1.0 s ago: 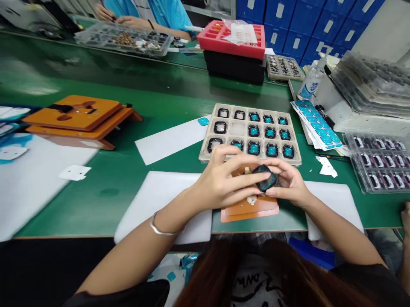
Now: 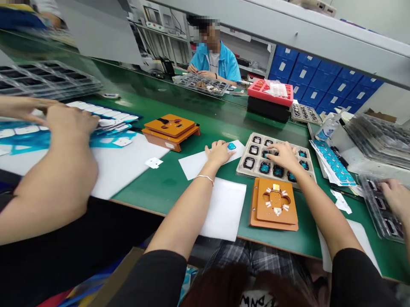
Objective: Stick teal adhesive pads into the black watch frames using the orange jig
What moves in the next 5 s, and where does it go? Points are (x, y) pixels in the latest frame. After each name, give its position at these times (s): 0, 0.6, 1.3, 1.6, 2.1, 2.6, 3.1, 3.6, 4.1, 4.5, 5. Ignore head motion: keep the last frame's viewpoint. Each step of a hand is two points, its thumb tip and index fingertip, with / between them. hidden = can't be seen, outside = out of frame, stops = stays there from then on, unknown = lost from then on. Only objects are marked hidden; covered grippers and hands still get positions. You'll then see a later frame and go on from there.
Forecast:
black watch frame: (249, 163) (249, 163) (249, 163) (249, 163) (249, 163) (249, 163) (249, 163) (249, 163) (249, 163) (249, 163) (268, 164)
teal adhesive pad: (231, 146) (231, 144) (227, 145) (226, 143) (225, 141) (227, 141) (225, 141) (225, 142) (225, 143) (237, 150) (259, 165)
left hand: (234, 151)/(231, 146) (231, 151)/(232, 144) (233, 148)/(230, 145) (232, 151)/(229, 142) (231, 151)/(231, 143) (230, 151)/(230, 140) (230, 152)/(224, 138) (232, 151)/(230, 141) (230, 151)/(232, 147) (229, 152)/(225, 142) (251, 143)/(254, 164)
right hand: (267, 155)/(266, 151) (251, 171)/(248, 170) (250, 172)/(250, 175) (251, 167)/(250, 171) (251, 169)/(251, 173) (252, 169)/(251, 172) (251, 169)/(251, 172) (251, 169)/(250, 172) (251, 170)/(250, 173) (251, 170)/(250, 173) (272, 164)/(270, 163)

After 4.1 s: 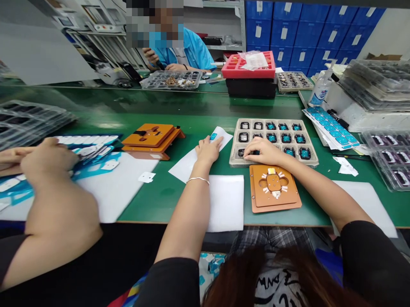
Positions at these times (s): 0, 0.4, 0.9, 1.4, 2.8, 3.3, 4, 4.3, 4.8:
black watch frame: (242, 153) (242, 153) (260, 147) (283, 158) (279, 166) (279, 169) (278, 171) (276, 174) (274, 180)
teal adhesive pad: (213, 136) (225, 140) (249, 150) (272, 179) (275, 182) (276, 184) (276, 185) (274, 181) (274, 181)
left hand: (220, 143)/(222, 138) (219, 145)/(213, 136) (230, 130)/(243, 151) (272, 169)/(272, 181) (273, 204)/(275, 190) (275, 202)/(275, 190) (275, 201)/(276, 190) (272, 186)/(269, 172) (272, 188)/(270, 172)
right hand: (244, 157)/(244, 161) (244, 158)/(244, 161) (262, 146)/(261, 146) (288, 164)/(283, 154) (288, 168)/(278, 167) (284, 176)/(278, 176) (282, 176)/(278, 168) (281, 183)/(278, 174) (277, 191)/(275, 181)

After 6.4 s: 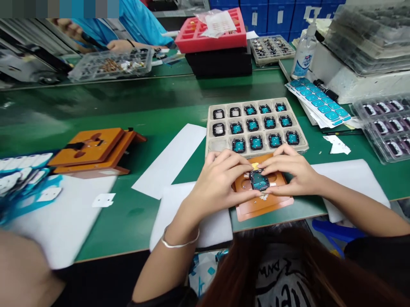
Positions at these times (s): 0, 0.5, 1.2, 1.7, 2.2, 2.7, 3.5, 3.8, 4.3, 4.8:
black watch frame: (259, 180) (277, 168) (272, 168) (265, 165) (267, 173) (264, 183) (268, 196) (270, 198) (270, 198) (265, 198)
left hand: (263, 193)/(254, 172) (270, 194)/(273, 156) (270, 198)/(277, 175) (263, 181)/(267, 172) (271, 190)/(274, 166) (272, 192)/(270, 174) (268, 202)/(275, 186) (272, 204)/(278, 186) (269, 202)/(270, 193) unknown
right hand: (264, 192)/(261, 176) (283, 185)/(264, 153) (281, 178)/(264, 158) (277, 167)/(263, 163) (271, 183)/(255, 169) (269, 181)/(249, 166) (270, 184)/(248, 182) (271, 183)/(253, 192) (273, 186)/(269, 199) (270, 185)/(269, 200)

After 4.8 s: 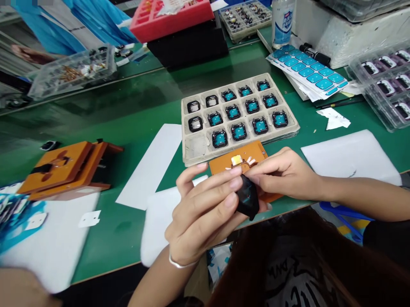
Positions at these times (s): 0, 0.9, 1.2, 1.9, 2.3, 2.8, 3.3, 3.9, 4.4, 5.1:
right hand: (251, 181)/(253, 198) (256, 183)/(268, 197) (255, 182)/(265, 194) (257, 185)/(263, 198) (257, 184)/(264, 198) (261, 181)/(259, 195) (248, 176)/(250, 192) (255, 183)/(265, 196) stops

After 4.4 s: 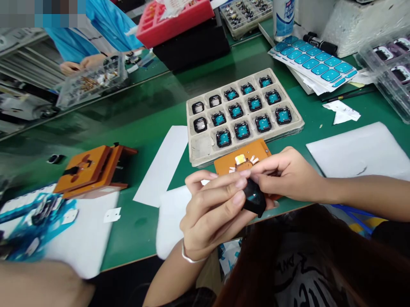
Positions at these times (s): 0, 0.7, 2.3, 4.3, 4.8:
black watch frame: (254, 197) (255, 198) (252, 178) (204, 149) (202, 143)
right hand: (257, 183)/(266, 197) (258, 185)/(268, 197) (249, 205)/(257, 167) (263, 137)/(275, 143) (281, 114)/(277, 119)

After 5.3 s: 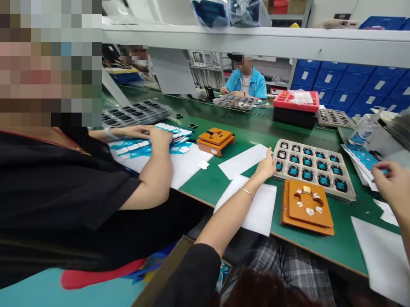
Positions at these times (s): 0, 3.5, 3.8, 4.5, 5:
sheet of teal adhesive pads: (365, 162) (367, 163) (363, 162) (363, 160) (321, 135)
right hand: (371, 173)/(371, 172) (391, 174)/(390, 166) (366, 172)/(371, 173) (367, 177)/(375, 175) (333, 169)/(325, 170)

